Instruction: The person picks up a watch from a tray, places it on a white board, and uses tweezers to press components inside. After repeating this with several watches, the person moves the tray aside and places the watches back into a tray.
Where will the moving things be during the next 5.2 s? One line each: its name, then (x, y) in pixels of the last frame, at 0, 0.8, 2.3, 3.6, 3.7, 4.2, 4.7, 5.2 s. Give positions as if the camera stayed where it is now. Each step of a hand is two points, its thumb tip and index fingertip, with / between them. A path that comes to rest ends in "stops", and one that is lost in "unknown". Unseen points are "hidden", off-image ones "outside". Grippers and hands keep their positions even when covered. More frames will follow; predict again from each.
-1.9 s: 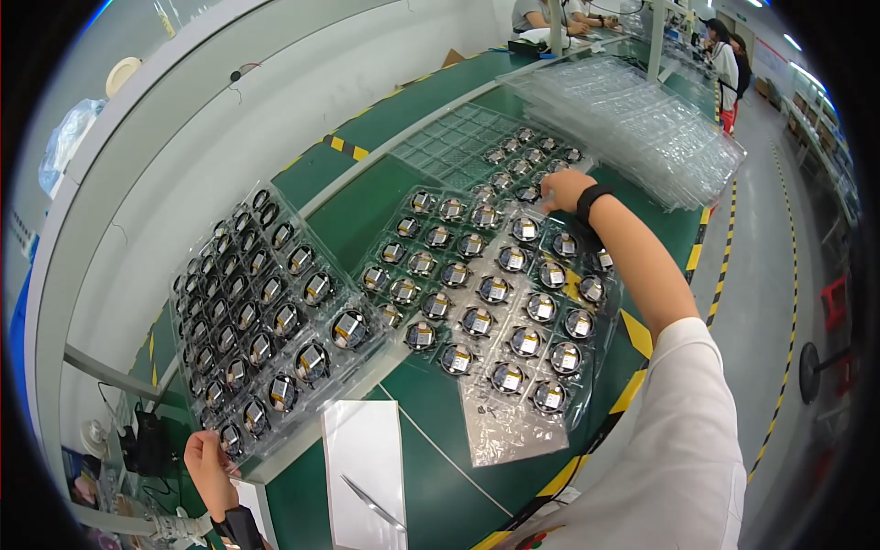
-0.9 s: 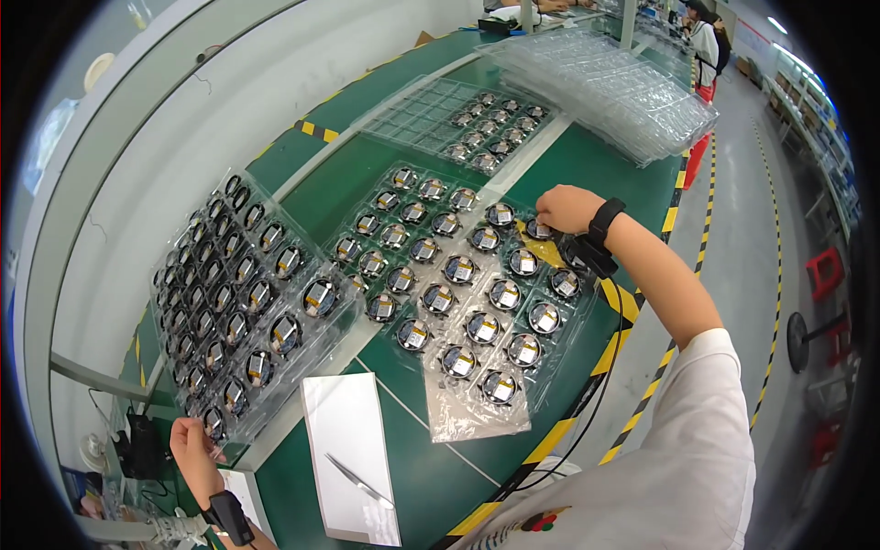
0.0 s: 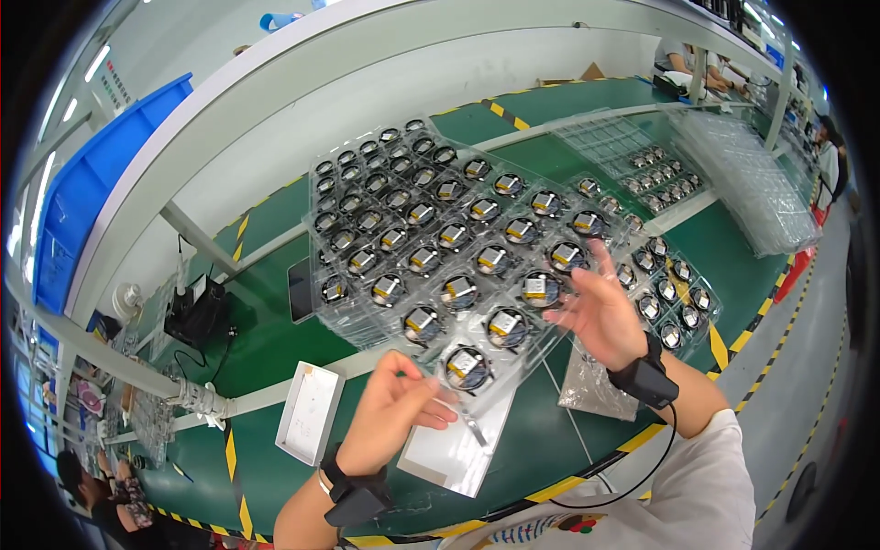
clear plastic tray of watches: (461, 261) (478, 263) (553, 266) (569, 278) (567, 272) (578, 274) (561, 279) (540, 271)
left hand: (429, 375)/(420, 376) (351, 201)/(347, 199) (435, 175)/(427, 181) (461, 265)/(460, 256) (467, 249)/(472, 234) (474, 237)/(478, 237) (449, 325)/(446, 319) (483, 366)/(465, 352)
right hand: (586, 266)/(588, 240) (630, 301)/(635, 264) (725, 273)/(722, 247) (655, 187)/(654, 177) (666, 184)/(670, 175) (685, 295)/(691, 315) (662, 239)/(672, 248) (599, 200)/(608, 199)

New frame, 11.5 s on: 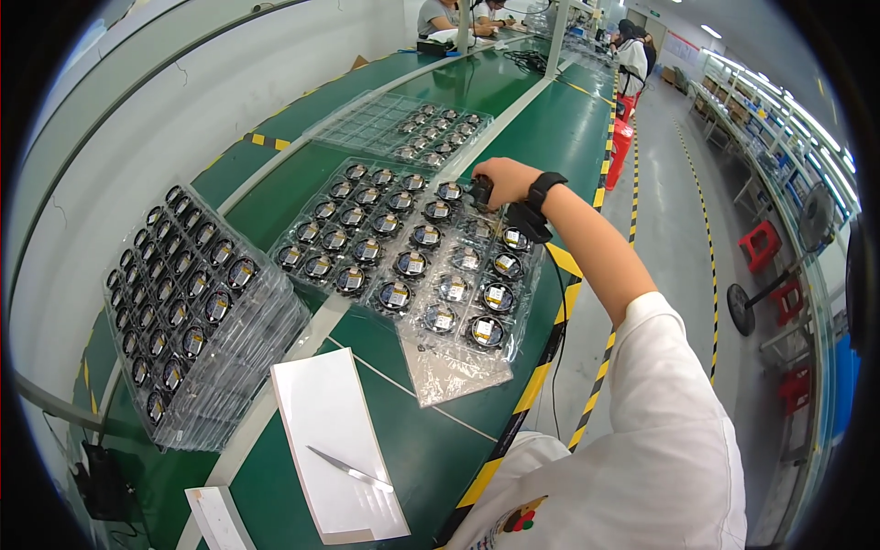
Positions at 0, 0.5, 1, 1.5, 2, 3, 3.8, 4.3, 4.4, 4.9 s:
black open-backed watch case: (483, 186) (498, 185) (441, 260) (325, 375) (325, 373) (284, 469) (335, 503) (342, 502) stops
black open-backed watch case: (480, 198) (494, 196) (439, 272) (325, 386) (326, 386) hidden hidden hidden hidden hidden
metal tweezers: (351, 469) (351, 469) (351, 469) (351, 469) (351, 469) (356, 429) (378, 479) stops
right hand: (492, 204)/(475, 182) (508, 207)/(495, 183) (462, 282)/(443, 256) (350, 373)/(318, 361) (385, 390)/(363, 380) (381, 443)/(374, 441) (399, 489)/(382, 486) stops

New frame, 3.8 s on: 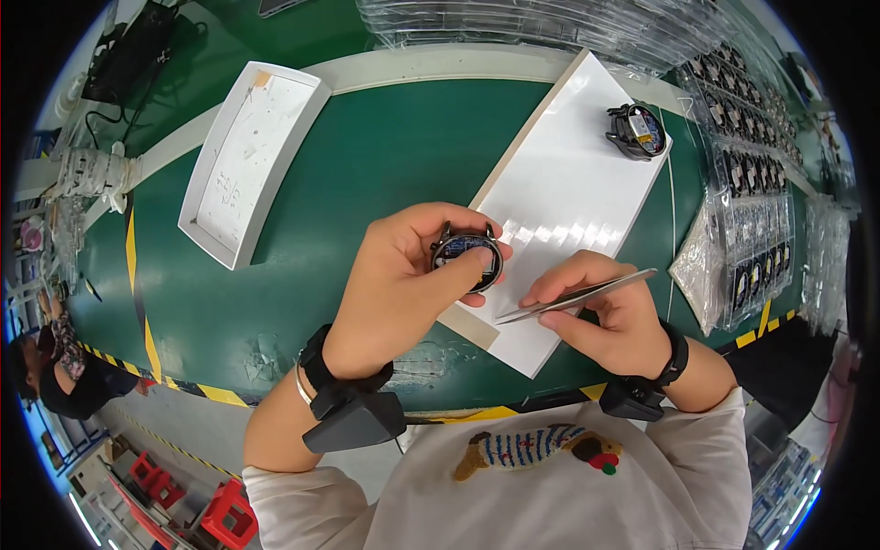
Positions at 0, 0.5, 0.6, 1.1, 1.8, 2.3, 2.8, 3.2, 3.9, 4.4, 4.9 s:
black open-backed watch case: (465, 258) (468, 264) (473, 261) (470, 262) (472, 263) (473, 261) (504, 288) (504, 292) (479, 280) (416, 209) hidden
black open-backed watch case: (639, 129) (639, 129) (639, 129) (639, 129) (639, 129) (639, 129) (639, 129) (639, 129) (639, 129) (640, 128) (537, 266)
metal tweezers: (577, 296) (573, 296) (575, 295) (574, 299) (576, 309) (592, 296) (642, 283) (643, 307) (707, 347) (677, 120) hidden
small gray adhesive patch: hidden hidden hidden hidden (494, 326) (504, 314) (533, 287) (529, 288) hidden hidden hidden
left hand: (480, 251)/(492, 231) (486, 262)/(492, 245) (488, 260)/(493, 243) (488, 260)/(492, 239) (481, 260)/(493, 239) (480, 258)/(494, 237) (509, 288)/(529, 249) (510, 291)/(529, 257) (494, 276)/(508, 248) (428, 218)/(431, 169) (443, 212)/(447, 150)
right hand: (549, 321)/(544, 298) (547, 322)/(541, 309) (547, 321)/(541, 308) (550, 322)/(544, 311) (551, 332)/(550, 319) (557, 318)/(566, 307) (605, 291)/(617, 280) (603, 306)/(614, 298) (646, 312)/(652, 310) (641, 166)/(658, 105) (575, 289)/(535, 237)

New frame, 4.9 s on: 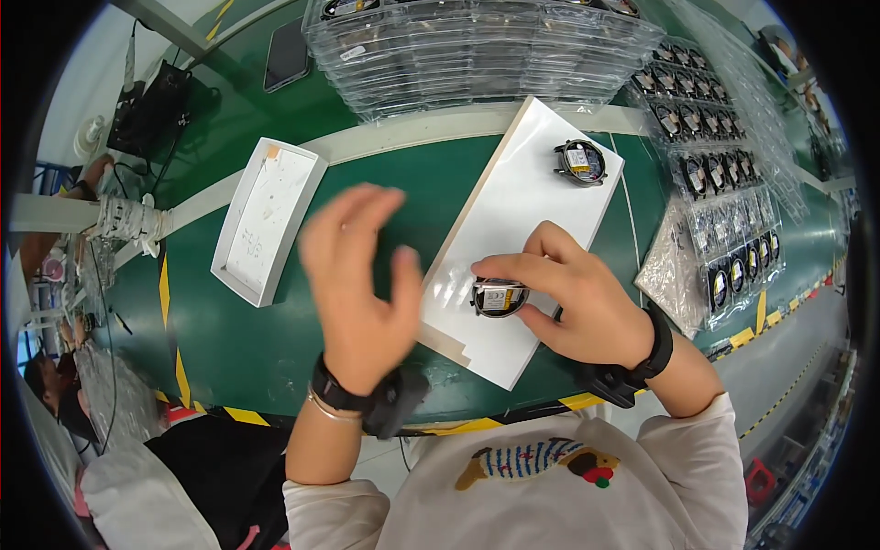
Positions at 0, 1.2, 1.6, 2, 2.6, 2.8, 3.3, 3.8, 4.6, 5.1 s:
black open-backed watch case: (498, 294) (453, 295) (445, 294) (461, 309) (463, 306) (466, 307) (467, 310) (469, 311) (408, 296) (353, 243)
black open-backed watch case: (580, 161) (580, 161) (580, 161) (580, 161) (580, 161) (580, 161) (580, 161) (580, 161) (568, 162) (558, 166)
metal tweezers: hidden (528, 323) (534, 317) (570, 274) (575, 277) (574, 276) (581, 298) (581, 308) (567, 160) (555, 142)
small gray adhesive patch: hidden (465, 358) (476, 374) (486, 308) (484, 305) (482, 299) (485, 300) hidden hidden hidden
left hand: (414, 258)/(410, 211) (466, 288)/(470, 282) (460, 286)/(467, 276) (467, 296)/(487, 284) (466, 302)/(488, 285) (465, 300)/(491, 276) (469, 299)/(493, 276) (479, 306)/(495, 283) (433, 303)/(420, 256) (374, 245)/(352, 201)
right hand: (536, 311)/(488, 271) (503, 354)/(499, 333) (513, 348)/(512, 330) (548, 287)/(563, 263) (544, 290)/(561, 270) (541, 288)/(557, 270) (539, 308)/(555, 290) (537, 317)/(551, 305) (566, 195)/(583, 158) (547, 197)/(571, 151)

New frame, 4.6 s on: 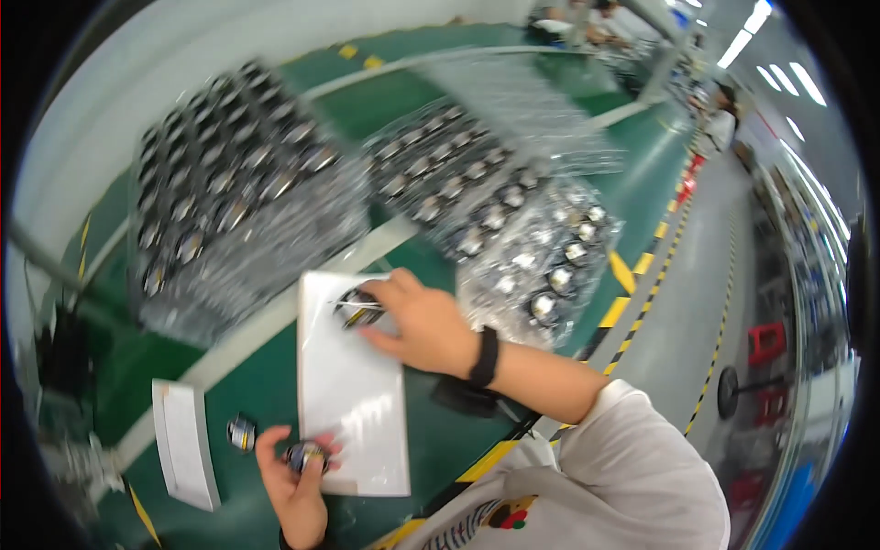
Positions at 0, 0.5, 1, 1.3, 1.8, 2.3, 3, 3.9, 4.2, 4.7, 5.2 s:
black open-backed watch case: (305, 456) (252, 435) (254, 434) (267, 434) stops
black open-backed watch case: (359, 308) (359, 310) (367, 326) (360, 344) (372, 362) (356, 430) (317, 433) (313, 437) (316, 438) stops
metal tweezers: (360, 304) (349, 291) (356, 314) (369, 325) (392, 344) (382, 408) (398, 389) (399, 419) (393, 431) (389, 428) (392, 397)
small gray adhesive patch: hidden hidden hidden hidden hidden hidden hidden hidden hidden (360, 474) (353, 445)
left hand: (321, 456)/(295, 428) (264, 433)/(236, 407) (247, 428)/(239, 415) (247, 435)/(234, 420) outside (350, 434)/(335, 402) (325, 422)/(322, 404) (316, 426)/(318, 408) (323, 425)/(324, 411) (319, 425)/(324, 412) (320, 432)/(327, 410)
right hand: (373, 331)/(372, 293) (363, 338)/(367, 287) (371, 355)/(369, 302) (371, 370)/(363, 318) (395, 376)/(368, 332) (379, 443)/(346, 394) (387, 401)/(394, 412) (394, 445)/(379, 435) (389, 453)/(378, 450) (385, 453)/(375, 449) (380, 421)/(376, 406)

